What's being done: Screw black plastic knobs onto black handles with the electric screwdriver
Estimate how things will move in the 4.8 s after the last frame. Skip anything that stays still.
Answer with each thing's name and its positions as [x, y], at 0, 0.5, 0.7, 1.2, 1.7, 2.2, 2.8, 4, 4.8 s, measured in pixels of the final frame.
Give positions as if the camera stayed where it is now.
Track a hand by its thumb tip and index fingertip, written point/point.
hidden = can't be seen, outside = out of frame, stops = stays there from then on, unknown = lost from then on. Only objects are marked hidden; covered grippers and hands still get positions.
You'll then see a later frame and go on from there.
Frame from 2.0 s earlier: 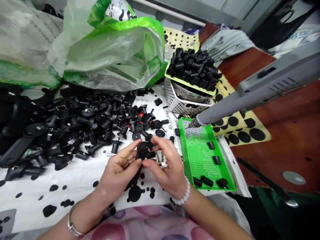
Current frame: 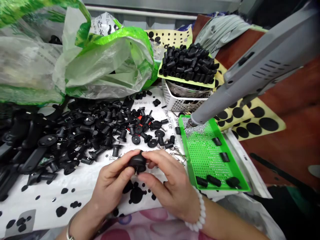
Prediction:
grey electric screwdriver: [255, 72] [255, 72] [273, 81] [314, 102] [276, 107] [252, 112] [243, 113] [284, 138] [270, 136]
black plastic handle: [132, 168] [137, 166] [144, 170] [150, 169] [180, 189] [179, 186] [179, 187] [170, 179] [170, 179]
black plastic knob: [138, 162] [140, 158] [144, 154] [153, 150] hidden hidden hidden hidden hidden
left hand: [133, 166]/[136, 152] [136, 162]/[140, 149] [141, 157]/[145, 147] [147, 153]/[154, 150] [188, 177]/[185, 171] [190, 172]/[182, 168] [191, 172]/[184, 169] [181, 164]/[176, 160] [182, 163]/[177, 162]

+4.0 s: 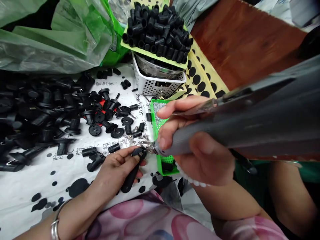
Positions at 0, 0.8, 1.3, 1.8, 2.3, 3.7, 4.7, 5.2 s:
grey electric screwdriver: hidden [228, 118] [219, 117] [215, 136] [236, 121] [233, 86] hidden hidden

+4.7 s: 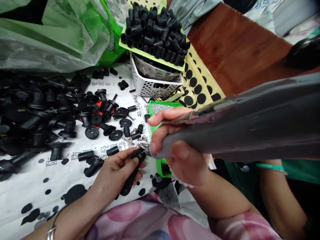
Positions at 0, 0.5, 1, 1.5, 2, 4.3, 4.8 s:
grey electric screwdriver: hidden hidden [228, 106] [219, 103] [219, 103] hidden hidden
left hand: [144, 156]/[142, 152] [141, 156]/[140, 151] [144, 157]/[137, 150] [144, 157]/[139, 150] [144, 158]/[139, 150] [144, 172]/[142, 150] unknown
right hand: [174, 145]/[167, 118] [171, 149]/[164, 124] [188, 111]/[190, 103] [185, 107]/[186, 99] [185, 106]/[186, 100] [261, 143]/[253, 113] unknown

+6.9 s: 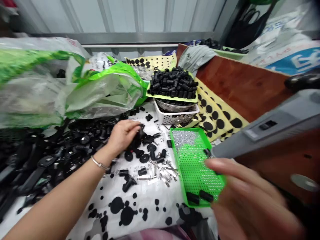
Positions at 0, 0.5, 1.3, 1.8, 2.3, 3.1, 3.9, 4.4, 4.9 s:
black plastic handle: hidden hidden [128, 120] [120, 126] [134, 169] [151, 180] [169, 188] [172, 189] [178, 186]
black plastic knob: [139, 133] [158, 174] [161, 172] [161, 173] [150, 175] [167, 166] [183, 175] [182, 174] [186, 173]
left hand: [140, 127]/[143, 126] [159, 174]/[160, 170] [128, 123]/[126, 119] [120, 129]/[120, 130] [138, 168]/[137, 163] [154, 156]/[160, 157] [176, 180]/[171, 158] [179, 183]/[174, 159] [183, 180]/[178, 159]
right hand: [209, 189]/[221, 167] [157, 174]/[158, 157] [161, 174]/[159, 163] [160, 175]/[158, 163] [151, 180]/[151, 162] [169, 171]/[171, 156] [190, 183]/[188, 169] [188, 182]/[188, 171] [192, 177]/[192, 175]

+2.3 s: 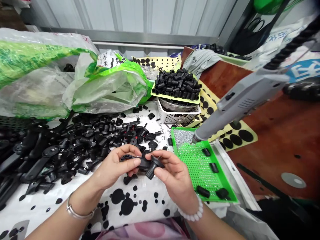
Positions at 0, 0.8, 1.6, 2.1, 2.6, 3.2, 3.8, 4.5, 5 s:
grey electric screwdriver: [238, 103] [238, 103] [238, 103] [238, 103] [238, 103] [238, 103] [238, 103] [242, 99] [254, 141]
black plastic handle: [138, 161] [153, 172] [169, 180] [172, 181] [178, 179] [180, 175] [178, 175] [175, 189] [181, 191]
black plastic knob: [154, 166] [169, 159] [184, 168] [182, 168] [186, 168] [187, 168] [188, 172] hidden hidden
left hand: [142, 160]/[140, 156] [156, 149]/[161, 152] [176, 172]/[171, 154] [179, 175]/[174, 155] [183, 174]/[178, 155] [189, 175]/[182, 157] [180, 177]/[183, 162] [180, 180]/[184, 176] [186, 182]/[189, 177]
right hand: [155, 170]/[154, 154] [170, 164]/[173, 151] [190, 175]/[188, 163] [188, 175]/[189, 165] [191, 171]/[192, 169] [193, 172]/[194, 169] [202, 176]/[200, 169] [207, 121]/[217, 108] [222, 146]/[224, 138]

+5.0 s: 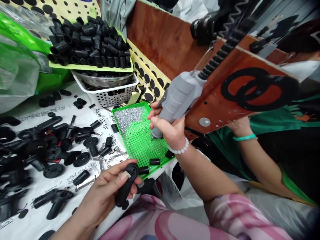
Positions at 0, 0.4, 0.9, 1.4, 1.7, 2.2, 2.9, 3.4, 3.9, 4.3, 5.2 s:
grey electric screwdriver: [176, 101] [173, 105] [172, 106] [176, 108] [197, 97] [244, 110] [226, 117] [211, 98] [194, 99] [209, 97] hidden
left hand: [129, 172]/[136, 161] [133, 171]/[137, 161] [134, 170]/[137, 161] [134, 169]/[137, 160] [136, 169]/[136, 160] [140, 166]/[141, 162] [142, 166]/[142, 161] [139, 166]/[141, 161] [140, 167]/[142, 160] [140, 167]/[141, 160] [142, 166]/[143, 162]
right hand: [153, 117]/[154, 108] [150, 120]/[152, 116] [149, 122]/[152, 114] [150, 124]/[153, 116] [160, 117]/[164, 106] [185, 134]/[185, 107] [165, 147]/[161, 122] [155, 142]/[152, 115] [148, 141]/[143, 114] [160, 134]/[154, 110] [146, 155]/[151, 145]

